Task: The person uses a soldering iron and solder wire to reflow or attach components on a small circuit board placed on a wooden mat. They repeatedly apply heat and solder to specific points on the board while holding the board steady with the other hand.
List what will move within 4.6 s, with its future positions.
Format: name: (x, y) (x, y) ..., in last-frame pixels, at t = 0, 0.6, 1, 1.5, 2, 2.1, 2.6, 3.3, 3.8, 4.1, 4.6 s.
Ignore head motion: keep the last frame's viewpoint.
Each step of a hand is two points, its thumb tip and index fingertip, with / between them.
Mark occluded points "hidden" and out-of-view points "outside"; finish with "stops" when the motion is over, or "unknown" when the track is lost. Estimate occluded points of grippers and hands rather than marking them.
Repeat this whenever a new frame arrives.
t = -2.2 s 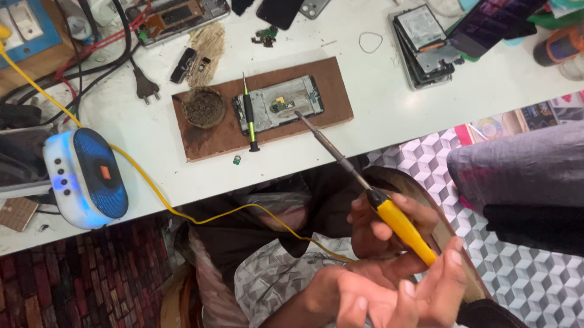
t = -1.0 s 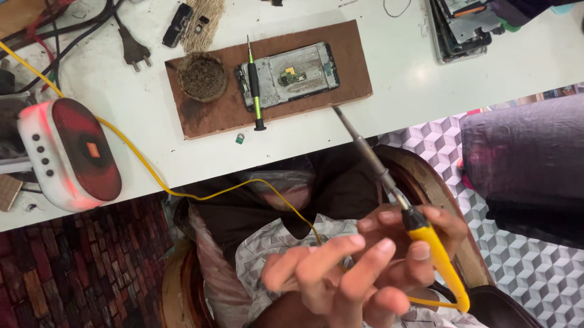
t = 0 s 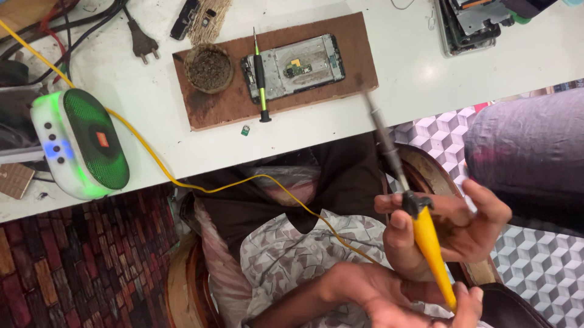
yellow soldering iron: (415, 205) (438, 200) (430, 183) (402, 141) (400, 155) (393, 162) (396, 152) (435, 140) (453, 141) (457, 140) (487, 139)
tiny green circuit board: (245, 130) (245, 130) (245, 130) (245, 130) (245, 130) (245, 130) (249, 134) (262, 144) hidden hidden hidden
left hand: (441, 296)/(452, 308) (486, 305)/(505, 312) (481, 303)/(494, 303) (377, 236)/(376, 238) (293, 172)/(279, 163) (281, 161)/(263, 153) (252, 143)/(247, 133) (260, 155)/(254, 149) (324, 88)/(329, 77) (332, 69)/(332, 59) (320, 59)/(338, 50)
right hand: (406, 207)/(449, 195) (431, 214)/(466, 205) (456, 174)/(437, 169) (417, 153)/(418, 132) (424, 156)/(399, 148) (414, 167)/(399, 152) (411, 155)/(404, 142) (453, 146)/(443, 131) (469, 149)/(460, 133) (473, 148)/(465, 133) (502, 150)/(492, 133)

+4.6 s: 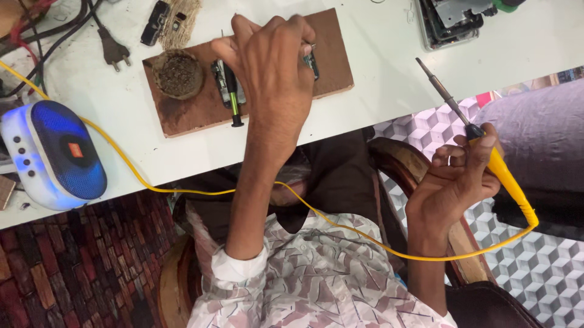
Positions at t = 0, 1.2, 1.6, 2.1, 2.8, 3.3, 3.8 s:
yellow soldering iron: (474, 133) (470, 133) (469, 134) (466, 134) (464, 107) (484, 116) (480, 122)
left hand: (292, 56)/(309, 46) (291, 71)/(301, 67) (294, 69)/(305, 61) (292, 75)/(302, 69) (295, 41)/(315, 23) (293, 27)/(300, 31) (288, 31)/(295, 44)
right hand: (489, 145)/(481, 126) (488, 142)/(475, 128) (488, 143)/(474, 130) (489, 148)/(469, 125) (487, 117)/(463, 106) (511, 126)/(491, 119) (510, 132)/(486, 125)

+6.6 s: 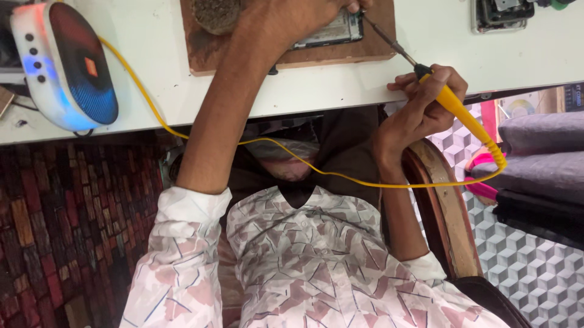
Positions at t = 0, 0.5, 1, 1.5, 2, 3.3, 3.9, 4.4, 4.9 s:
yellow soldering iron: (423, 73) (421, 59) (453, 42) (525, 83) (520, 95) (448, 68) (437, 65) (442, 65) (438, 65)
right hand: (443, 77)/(431, 74) (444, 50)/(438, 54) (483, 21)/(469, 34) (548, 98)/(524, 83) (546, 107)/(514, 99) (486, 59)/(462, 67) (474, 60)/(453, 69) (482, 59)/(456, 69) (473, 62)/(450, 73)

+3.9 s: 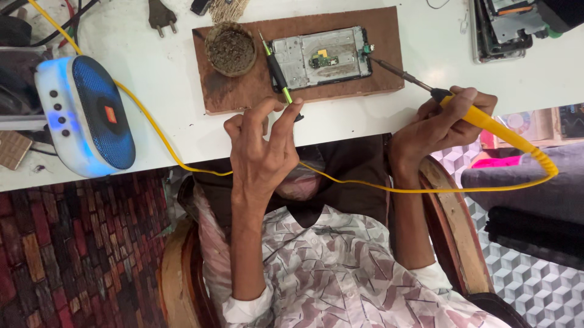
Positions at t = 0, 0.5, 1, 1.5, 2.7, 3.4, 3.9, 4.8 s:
yellow soldering iron: (441, 96) (445, 95) (441, 95) (433, 91) (445, 93) (428, 92) (429, 103) (513, 82)
left hand: (287, 118)/(297, 99) (294, 122)/(297, 101) (295, 122)/(298, 105) (288, 124)/(299, 108) (288, 123)/(300, 105) (289, 124)/(298, 104) (288, 122)/(300, 104) (398, 111)/(379, 55)
right hand: (475, 92)/(455, 98) (482, 91)/(457, 99) (474, 94)/(452, 101) (461, 85)/(450, 109) (477, 92)/(458, 106) (457, 87)/(444, 107) (456, 99)/(445, 113) (548, 85)/(522, 90)

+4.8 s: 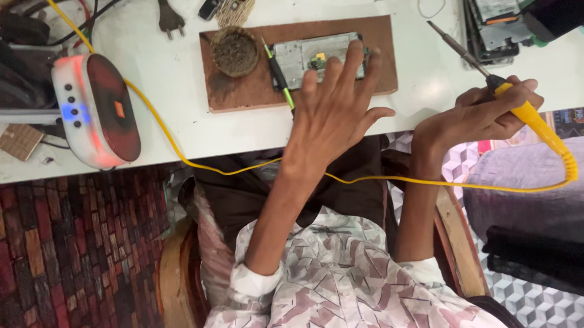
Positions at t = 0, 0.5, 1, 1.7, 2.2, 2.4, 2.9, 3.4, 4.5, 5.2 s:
yellow soldering iron: (497, 85) (493, 83) (486, 84) stops
left hand: (387, 112)/(368, 57) (395, 104)/(371, 61) (379, 86)/(369, 43) (389, 98)/(381, 51) (390, 98)/(375, 47) (388, 99)/(375, 46) (391, 107)/(386, 52) (379, 87)/(383, 85) (361, 75)/(375, 41) (358, 75)/(374, 50)
right hand: (530, 88)/(506, 93) (531, 86)/(501, 91) (524, 85)/(495, 93) (522, 83)/(497, 91) (519, 83)/(493, 92) (521, 83)/(493, 91) (516, 83)/(490, 93) (521, 84)/(493, 94) (521, 88)/(498, 98) (514, 86)/(495, 97)

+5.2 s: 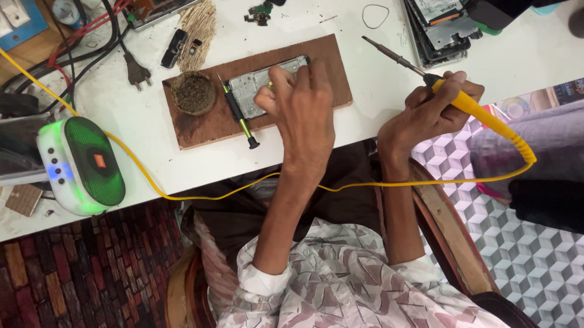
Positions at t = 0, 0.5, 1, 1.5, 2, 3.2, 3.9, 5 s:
left hand: (310, 93)/(317, 69) (299, 99)/(309, 60) (304, 96)/(307, 85) (308, 92)/(314, 75) (304, 96)/(306, 76) (307, 89)/(307, 79) (301, 94)/(299, 75) (294, 78)/(297, 81)

